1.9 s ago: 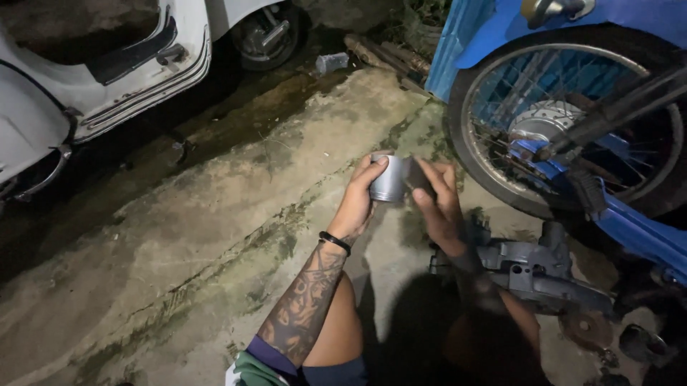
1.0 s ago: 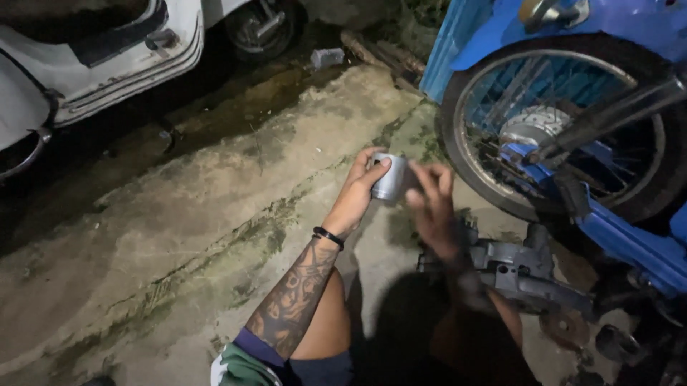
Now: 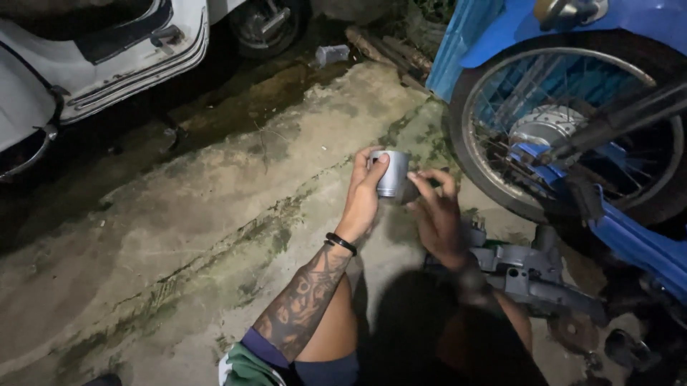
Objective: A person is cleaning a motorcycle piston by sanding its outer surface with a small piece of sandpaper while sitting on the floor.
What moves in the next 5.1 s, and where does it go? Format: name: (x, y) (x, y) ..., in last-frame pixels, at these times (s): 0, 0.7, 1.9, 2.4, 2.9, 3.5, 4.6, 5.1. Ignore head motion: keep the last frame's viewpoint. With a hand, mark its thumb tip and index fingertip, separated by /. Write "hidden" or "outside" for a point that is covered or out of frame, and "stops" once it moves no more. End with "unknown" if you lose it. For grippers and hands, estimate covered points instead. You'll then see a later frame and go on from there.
silver metal piston: (391, 174) (387, 173) (397, 182) (397, 182) (399, 183) (400, 185) (397, 178) (392, 175)
dark flat sandpaper stick: (411, 188) (412, 184) (417, 187) (426, 176) (429, 176) (430, 175) (420, 183) (411, 191)
left hand: (384, 156)/(380, 145) (381, 159)/(374, 144) (398, 168)/(396, 148) (396, 170)/(397, 151) (397, 171)/(399, 151) (405, 172)/(401, 155) (396, 162)/(394, 147) (389, 156)/(387, 146)
right hand: (410, 200)/(411, 168) (413, 197)/(413, 168) (416, 195)/(418, 167) (422, 189)/(426, 159) (423, 189)/(427, 161) (425, 186)/(430, 157) (420, 197)/(419, 169) (414, 201)/(410, 171)

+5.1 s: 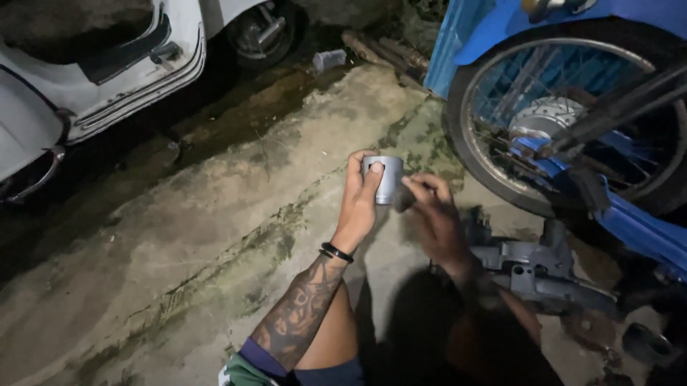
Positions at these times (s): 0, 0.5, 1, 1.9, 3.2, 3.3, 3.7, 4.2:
silver metal piston: (384, 180) (382, 176) (382, 176) (386, 176) (239, 220) (194, 253) (34, 369) hidden
dark flat sandpaper stick: (405, 195) (404, 192) (408, 187) (406, 196) (459, 234) (464, 237) (448, 253) (494, 283)
left hand: (380, 162)/(378, 151) (379, 157)/(378, 148) (375, 159)/(376, 150) (385, 159)/(379, 146) (196, 226)/(200, 230) (150, 256)/(152, 247) outside/(27, 303) (90, 335)/(148, 237)
right hand: (409, 205)/(403, 175) (410, 206)/(405, 175) (411, 202)/(408, 173) (412, 203)/(409, 176) (481, 232)/(475, 230) (485, 214)/(467, 209) (446, 237)/(438, 238) (507, 258)/(490, 245)

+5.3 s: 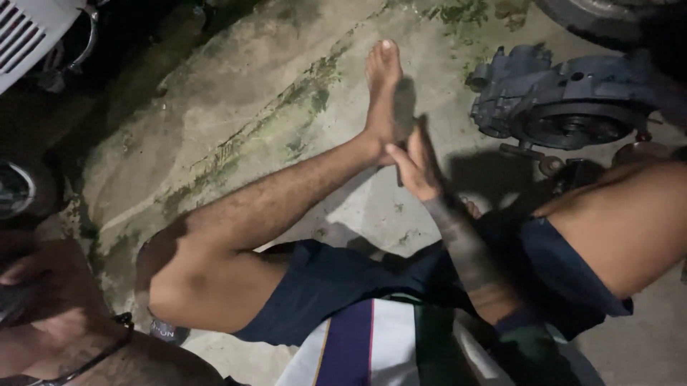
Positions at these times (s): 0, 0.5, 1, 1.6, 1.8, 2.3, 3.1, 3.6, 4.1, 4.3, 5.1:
silver metal piston: (13, 300) (10, 315) (44, 253) outside outside outside outside outside outside stops
dark flat sandpaper stick: (404, 123) (383, 129) (453, 119) outside outside outside outside outside (441, 4) outside outside
left hand: (436, 127)/(391, 48) (422, 150)/(406, 88) (369, 107)/(353, 88) outside outside outside outside outside outside outside outside
right hand: (394, 146)/(403, 125) (375, 153)/(396, 125) (434, 122)/(435, 135) outside outside outside outside outside outside outside outside

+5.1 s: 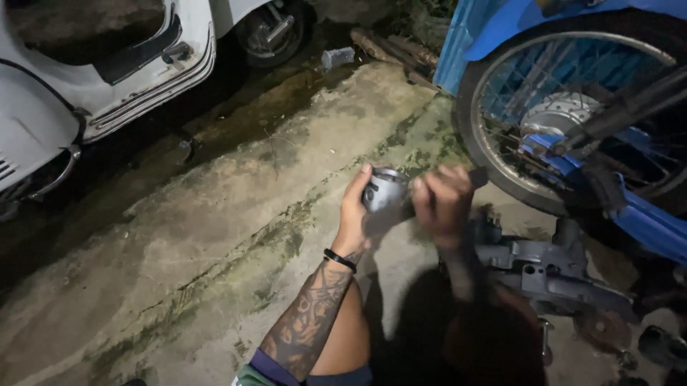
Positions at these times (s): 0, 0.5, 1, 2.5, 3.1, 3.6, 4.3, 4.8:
dark flat sandpaper stick: (419, 203) (440, 185) (420, 207) (431, 201) (436, 186) (418, 213) (421, 206) (439, 185)
left hand: (367, 163)/(382, 166) (378, 164)/(392, 167) (366, 168)/(379, 169) (364, 168)/(380, 181) (365, 166)/(388, 180) (366, 167)/(385, 182) (362, 167)/(386, 183) (370, 169)/(386, 176)
right hand: (424, 172)/(429, 190) (454, 159)/(449, 180) (422, 180)/(426, 197) (435, 173)/(439, 190) (446, 163)/(446, 186) (414, 181)/(429, 202) (425, 173)/(430, 197) (452, 164)/(446, 186)

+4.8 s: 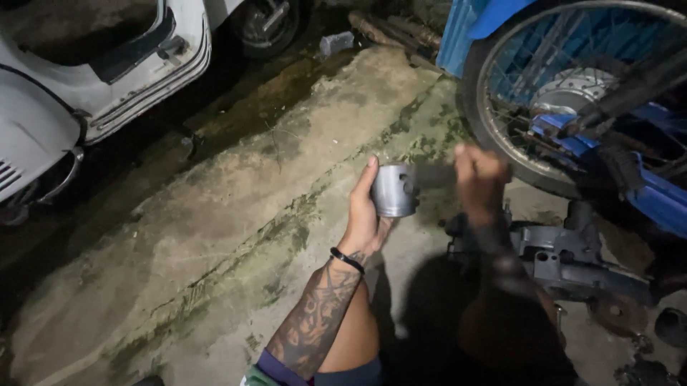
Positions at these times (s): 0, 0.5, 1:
dark flat sandpaper stick: (445, 175) (434, 192) (444, 188)
left hand: (374, 160)/(391, 167) (386, 161)/(398, 162) (398, 159)/(412, 168)
right hand: (459, 153)/(453, 176) (441, 159)/(444, 181) (456, 153)/(454, 179)

